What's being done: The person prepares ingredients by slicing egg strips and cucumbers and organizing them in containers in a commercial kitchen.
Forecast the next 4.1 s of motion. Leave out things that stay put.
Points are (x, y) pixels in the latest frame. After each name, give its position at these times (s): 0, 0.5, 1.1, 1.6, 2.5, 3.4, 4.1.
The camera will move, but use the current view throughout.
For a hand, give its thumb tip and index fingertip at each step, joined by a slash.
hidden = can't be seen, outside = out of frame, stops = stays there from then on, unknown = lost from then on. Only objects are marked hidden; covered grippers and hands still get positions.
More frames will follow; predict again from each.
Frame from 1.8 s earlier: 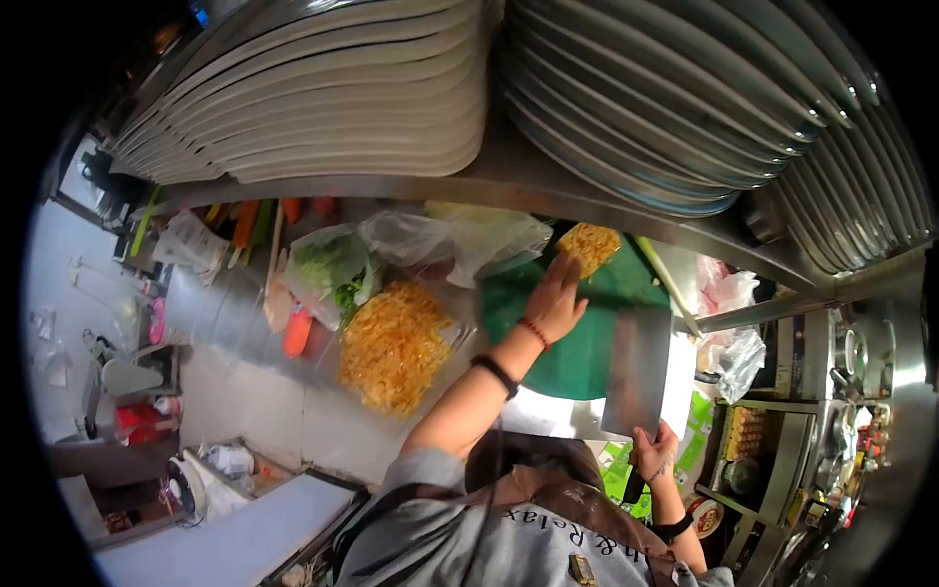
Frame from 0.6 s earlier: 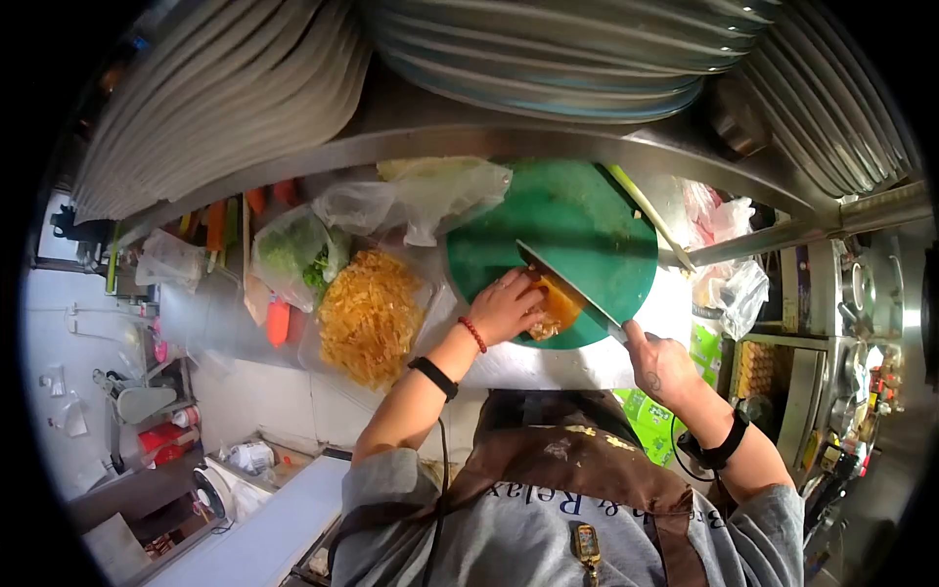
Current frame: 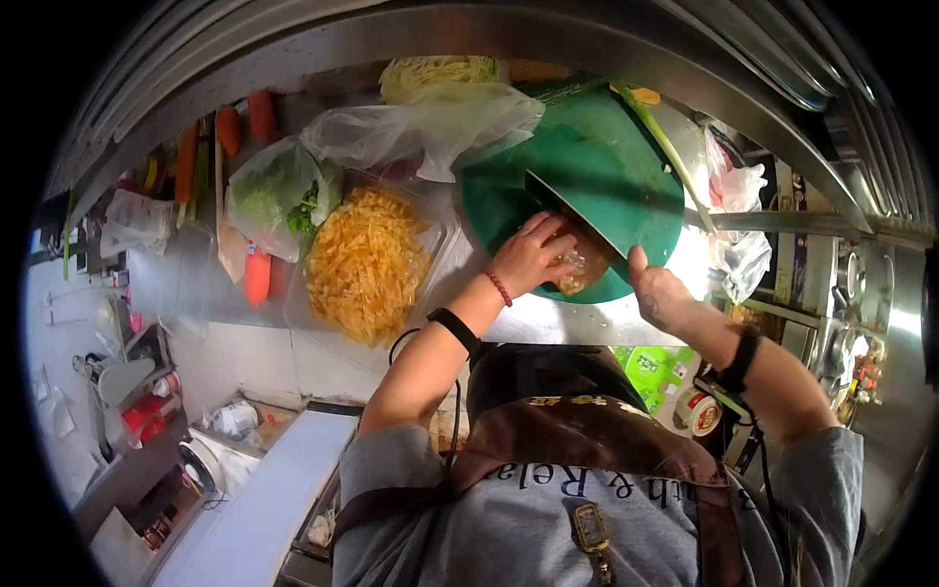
steel cleaver: (584, 227) (606, 245) (579, 220) (577, 238) (570, 233) (588, 260) (557, 236)
stack of yellow egg sheets: (575, 260) (586, 250) (586, 246) (587, 239) (585, 231) (591, 243) (585, 240)
left hand: (570, 269)/(572, 240) (558, 285)/(573, 253) (556, 281)/(574, 253) (554, 281)/(564, 258) (557, 281)/(566, 262) (539, 280)/(556, 273) (545, 282)/(555, 268)
right hand: (641, 282)/(637, 258) (678, 305)/(675, 285) (631, 265)/(629, 248) (646, 290)/(639, 269) (619, 281)/(620, 261) (653, 320)/(652, 301) (617, 281)/(619, 263)

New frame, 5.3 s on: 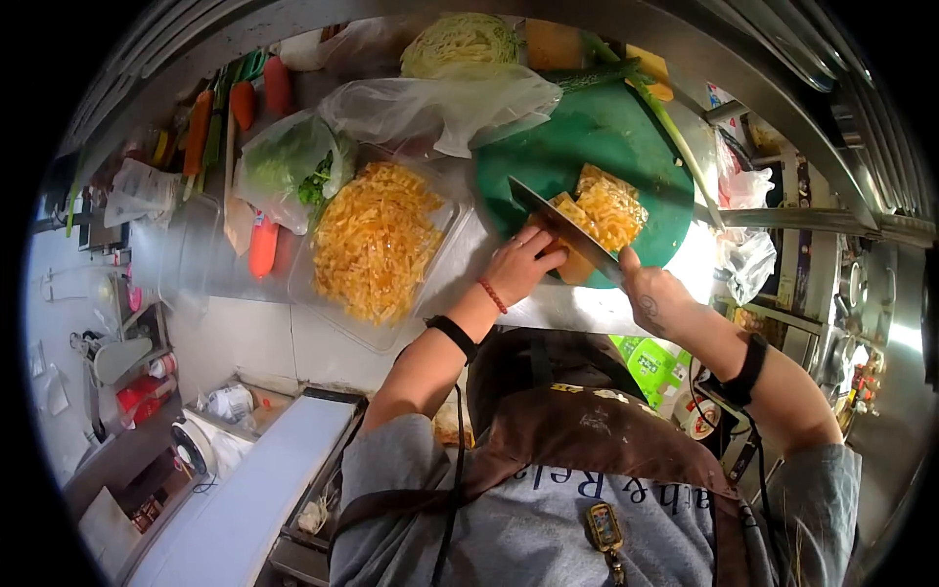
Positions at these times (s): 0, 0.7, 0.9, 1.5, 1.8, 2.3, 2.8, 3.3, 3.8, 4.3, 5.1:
steel cleaver: (572, 233) (603, 212) (596, 229) (576, 214) (570, 230) (581, 232) (564, 213) (566, 234) (555, 220) (691, 201) (686, 207)
stack of yellow egg sheets: (594, 223) (598, 226) (603, 221) (598, 219) (595, 218) (602, 218) (606, 213) (599, 217) (608, 213) (620, 224) (624, 217)
left hand: (548, 262)/(559, 257) (557, 262)/(569, 247) (559, 259)/(566, 246) (554, 262)/(564, 252) (554, 265)/(561, 258) (557, 264)/(565, 256) (556, 263)/(563, 255) (547, 261)/(554, 256) (556, 266)/(564, 257) (631, 212)/(630, 186) (629, 172)/(629, 152)
right hand: (637, 289)/(630, 269) (652, 272)/(656, 249) (649, 287)/(653, 272) (642, 266)/(636, 246) (634, 292)/(629, 271) (646, 292)/(640, 272) (615, 262)/(621, 244) (622, 293)/(621, 276) (607, 282)/(608, 263) (717, 262)/(724, 251) (716, 261)/(720, 250)

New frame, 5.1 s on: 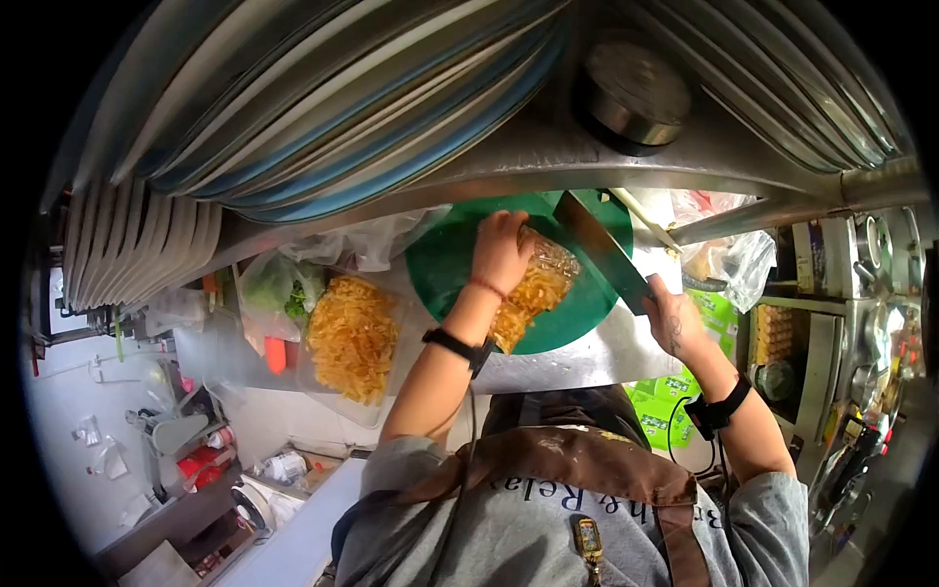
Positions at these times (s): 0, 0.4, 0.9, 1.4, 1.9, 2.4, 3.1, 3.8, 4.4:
steel cleaver: (603, 252) (559, 241) (537, 231) (542, 242) (545, 246) (530, 248) (524, 248) (526, 255) (532, 260)
left hand: (530, 238)/(524, 218) (544, 276)/(546, 257) (544, 275)/(544, 255) (543, 276)/(541, 260) (546, 278)/(543, 264) (537, 281)/(538, 268) (539, 286)/(542, 274) (531, 299)/(535, 284) (532, 302)/(534, 288)
right hand: (649, 301)/(651, 287) (617, 278)/(613, 258) (614, 265)/(599, 233) (615, 274)/(603, 252) (610, 288)/(601, 264) (593, 284)/(587, 261) (586, 289)/(580, 269) (602, 294)/(594, 275) (606, 304)/(596, 281)

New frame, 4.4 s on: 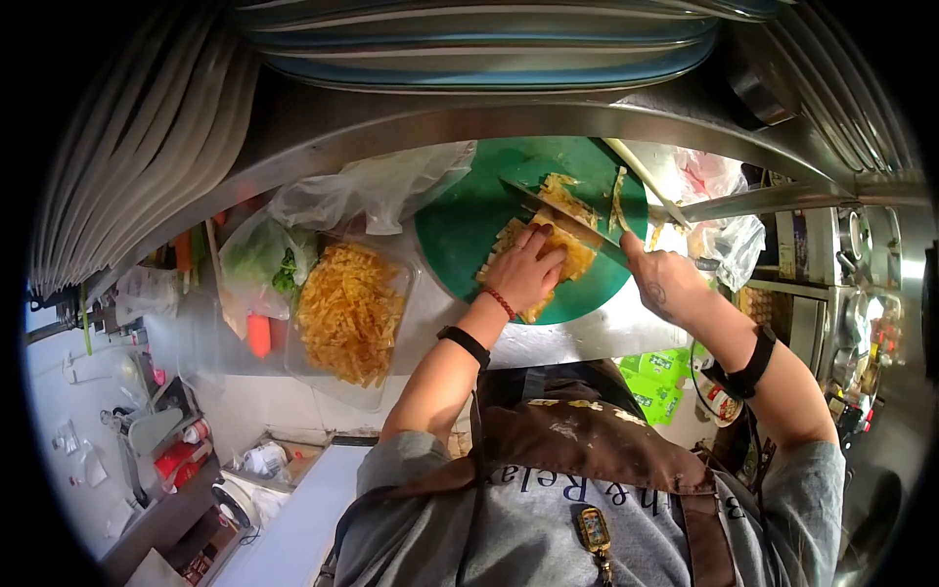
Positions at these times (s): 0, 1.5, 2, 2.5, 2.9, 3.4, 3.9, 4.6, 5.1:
steel cleaver: (569, 225) (560, 232) (551, 232) (537, 221) (539, 218) (535, 218) (533, 222) (544, 240) (536, 241)
left hand: (558, 269)/(560, 255) (554, 272)/(555, 260) (551, 270)/(549, 259) (555, 269)/(554, 257) (556, 269)/(558, 254) (538, 274)/(542, 257) (538, 274)/(541, 256) (535, 278)/(535, 265) (533, 278)/(533, 264)
right hand: (645, 271)/(634, 248) (629, 274)/(623, 256) (614, 276)/(606, 259) (599, 259)/(594, 244) (593, 257)/(597, 242) (599, 262)/(594, 247) (602, 256)/(598, 240) (614, 279)/(609, 263) (600, 284)/(594, 269)

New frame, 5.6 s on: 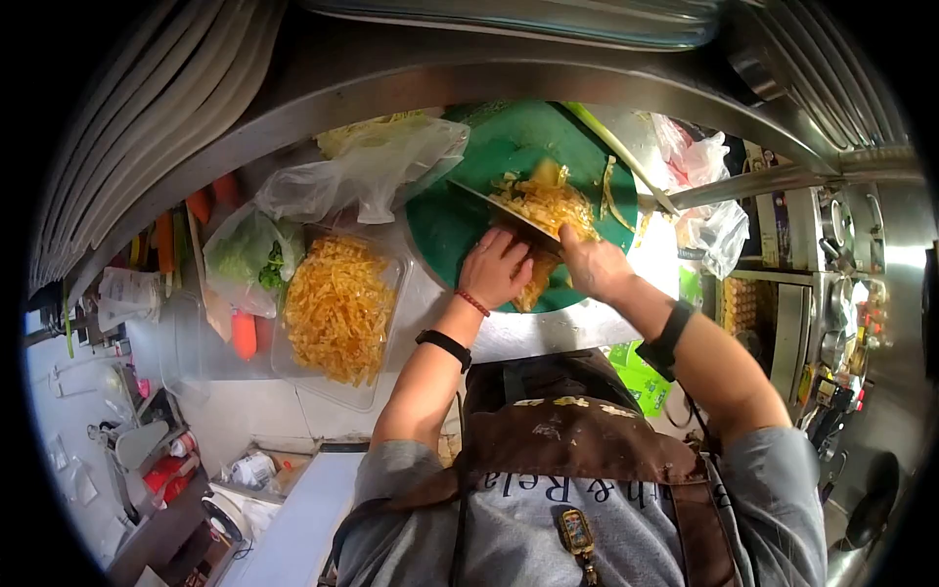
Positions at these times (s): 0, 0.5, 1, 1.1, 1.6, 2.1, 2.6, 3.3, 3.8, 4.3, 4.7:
steel cleaver: (512, 217) (518, 223) (513, 230) (514, 218) (511, 225) (508, 236) (503, 230) (493, 235) (503, 250) (490, 251) (485, 243)
left hand: (528, 261)/(525, 248) (526, 258)/(522, 245) (524, 260)/(522, 249) (522, 264)/(519, 251) (524, 273)/(522, 256) (522, 276)/(516, 260) (518, 286)/(515, 267) (520, 288)/(518, 271) (515, 295)/(512, 281) stops
right hand: (570, 253)/(573, 238) (580, 256)/(584, 240) (575, 270)/(572, 252) (565, 251)/(574, 235) (585, 253)/(576, 232) (578, 274)/(576, 256) (575, 269)/(563, 243) (569, 266)/(560, 248) (580, 279)/(573, 262) (566, 282)/(557, 266) (558, 277)/(550, 258)

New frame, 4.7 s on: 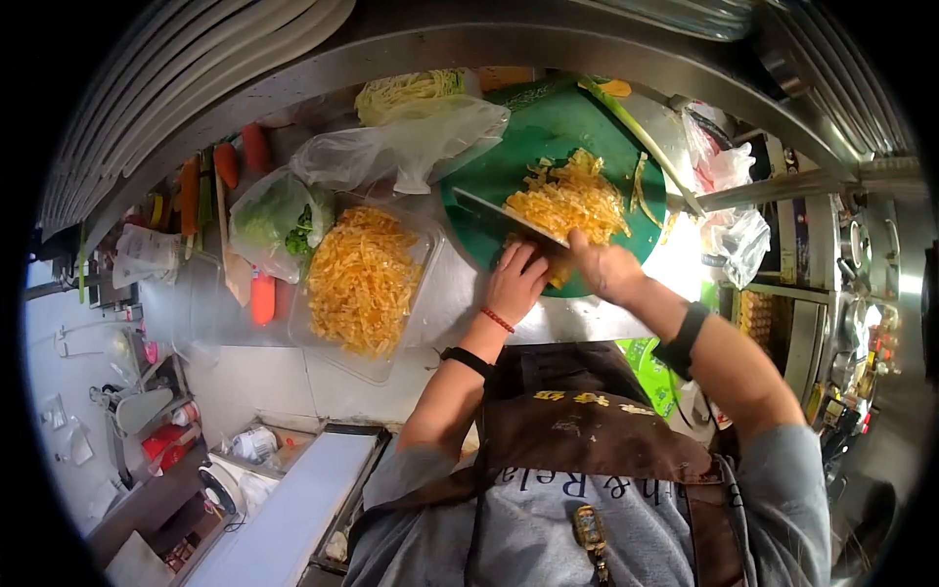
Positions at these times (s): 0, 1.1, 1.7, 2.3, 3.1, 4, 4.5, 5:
steel cleaver: (518, 223) (509, 230) (514, 233) (520, 244) (595, 205) (694, 291) (719, 340) (707, 285)
stack of yellow egg sheets: (568, 207) (562, 210) (562, 209) (557, 213) (562, 195) (596, 205) (634, 206) (634, 206)
left hand: (544, 274)/(544, 264) (541, 275)/(537, 269) (534, 271)/(532, 264) (526, 268)/(527, 262) (557, 228)/(555, 228) (629, 214)/(635, 186) (670, 205)/(662, 198) (660, 194)/(659, 188)
right hand: (588, 262)/(581, 243) (584, 265)/(578, 251) (588, 266)/(585, 248) (587, 291)/(583, 267) (622, 186)/(613, 180) (708, 346)/(710, 346) (705, 376)/(703, 381) (712, 326)/(710, 332)

